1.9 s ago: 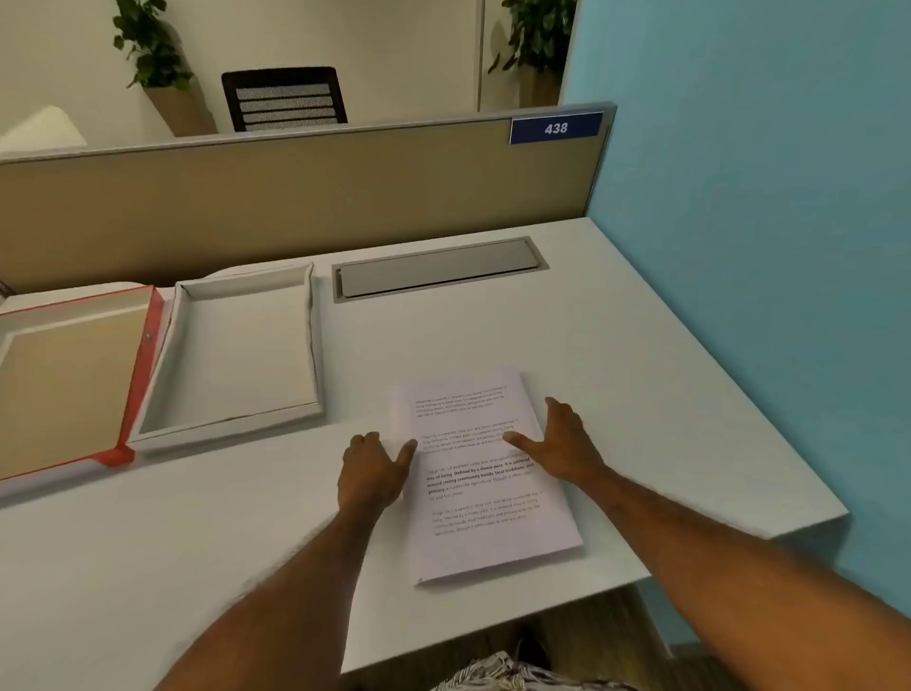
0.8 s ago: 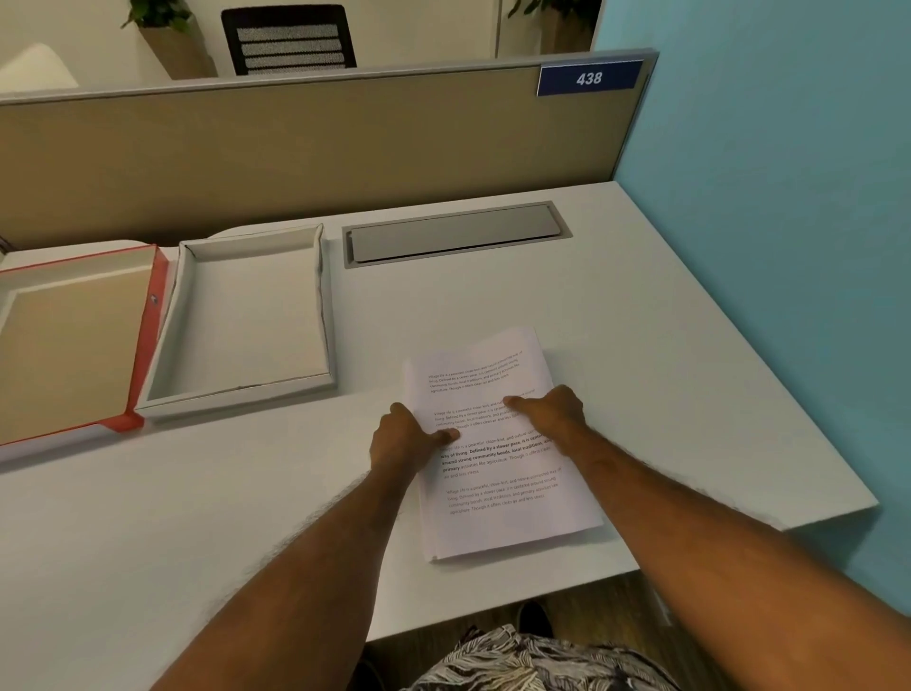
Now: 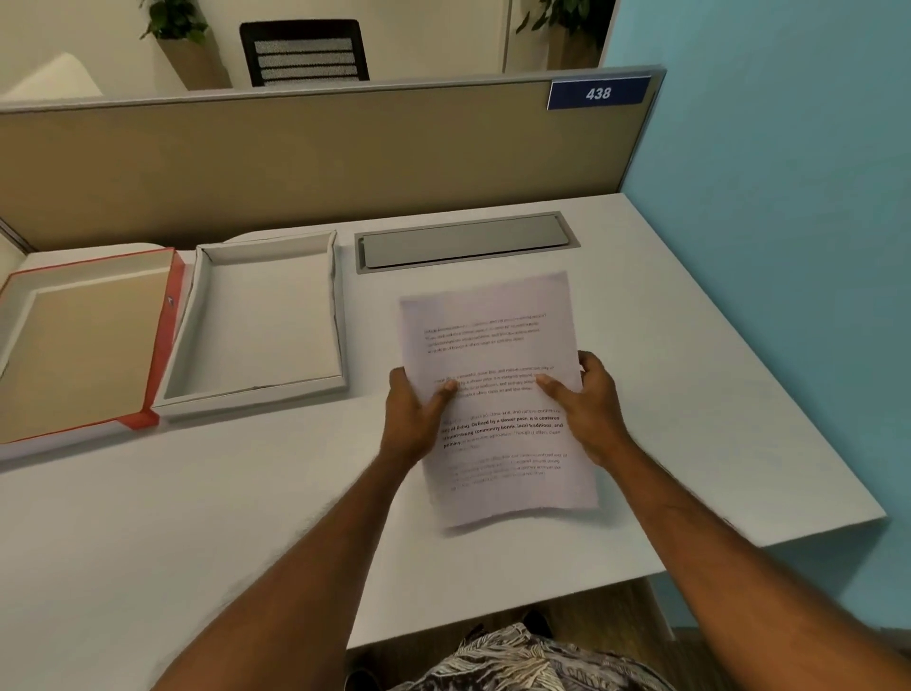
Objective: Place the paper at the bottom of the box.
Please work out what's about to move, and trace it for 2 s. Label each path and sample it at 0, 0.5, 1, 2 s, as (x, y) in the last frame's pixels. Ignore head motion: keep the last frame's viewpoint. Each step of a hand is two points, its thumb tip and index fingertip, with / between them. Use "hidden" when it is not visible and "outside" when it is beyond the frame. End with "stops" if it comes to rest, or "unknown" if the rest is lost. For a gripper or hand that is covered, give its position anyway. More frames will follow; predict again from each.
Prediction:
stack of printed white paper: (498, 403) (488, 351) (486, 346) (476, 322)
left hand: (454, 378)/(424, 368) (440, 349)/(411, 329) (391, 253)/(413, 278) (420, 337)/(411, 332)
right hand: (539, 374)/(556, 355) (523, 345)/(541, 320) (571, 262)/(557, 271) (517, 347)/(520, 330)

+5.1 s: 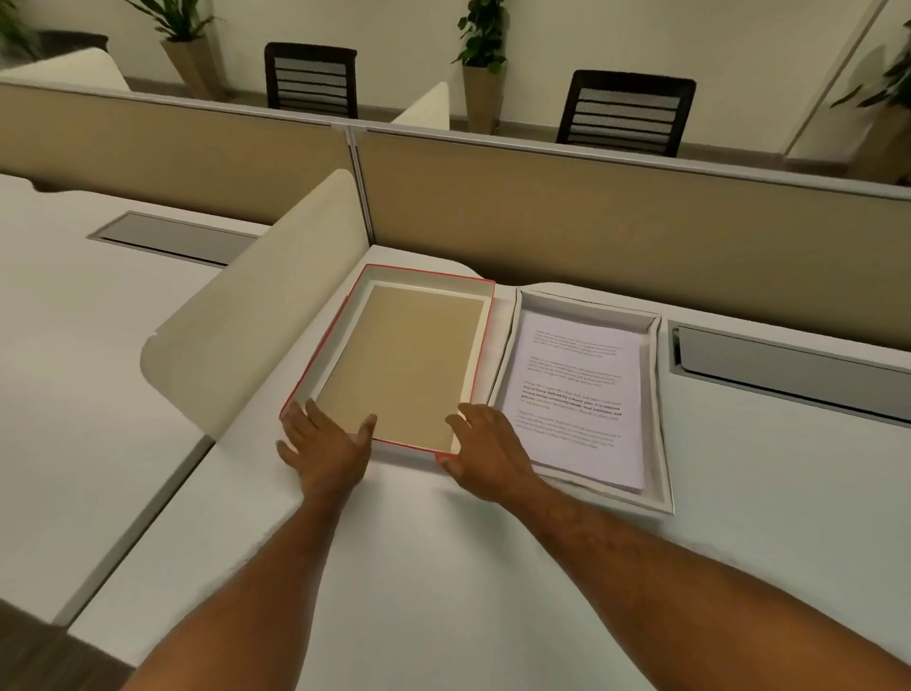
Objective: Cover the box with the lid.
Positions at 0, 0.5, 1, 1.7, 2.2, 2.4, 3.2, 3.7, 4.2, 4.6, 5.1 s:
orange-edged box lid: (401, 362) (392, 357) (388, 305) (497, 320) (568, 341) (580, 342) (575, 364) (573, 384) (569, 389) (567, 393) (560, 405)
left hand: (373, 420)/(312, 409) (366, 416)/(339, 443) (406, 382)/(366, 364) (469, 419)/(462, 370) (451, 368)/(470, 367) (476, 366)/(485, 358) (482, 378)/(485, 364) (484, 419)/(489, 399) (493, 433)/(495, 408) (524, 371)/(507, 351) (563, 355)/(556, 325)
right hand: (439, 455)/(451, 418) (430, 440)/(423, 444) (445, 352)/(458, 345) (556, 321)/(568, 312) (676, 374)/(664, 372) (688, 379)/(671, 376) (658, 418)/(642, 411) (653, 441)/(657, 423) (648, 452)/(664, 435) (645, 388)/(660, 370) (618, 361)/(636, 336)

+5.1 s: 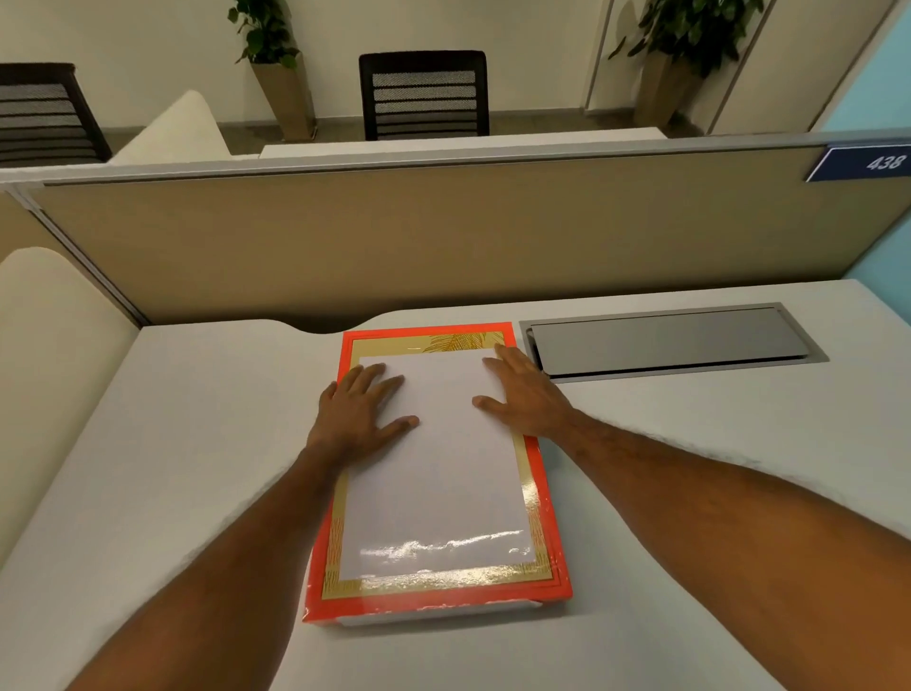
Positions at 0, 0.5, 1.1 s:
left hand: (412, 415)/(397, 374) (411, 485)/(391, 432) (418, 501)/(385, 445)
right hand: (476, 397)/(489, 357) (476, 467)/(493, 416) (490, 479)/(512, 420)

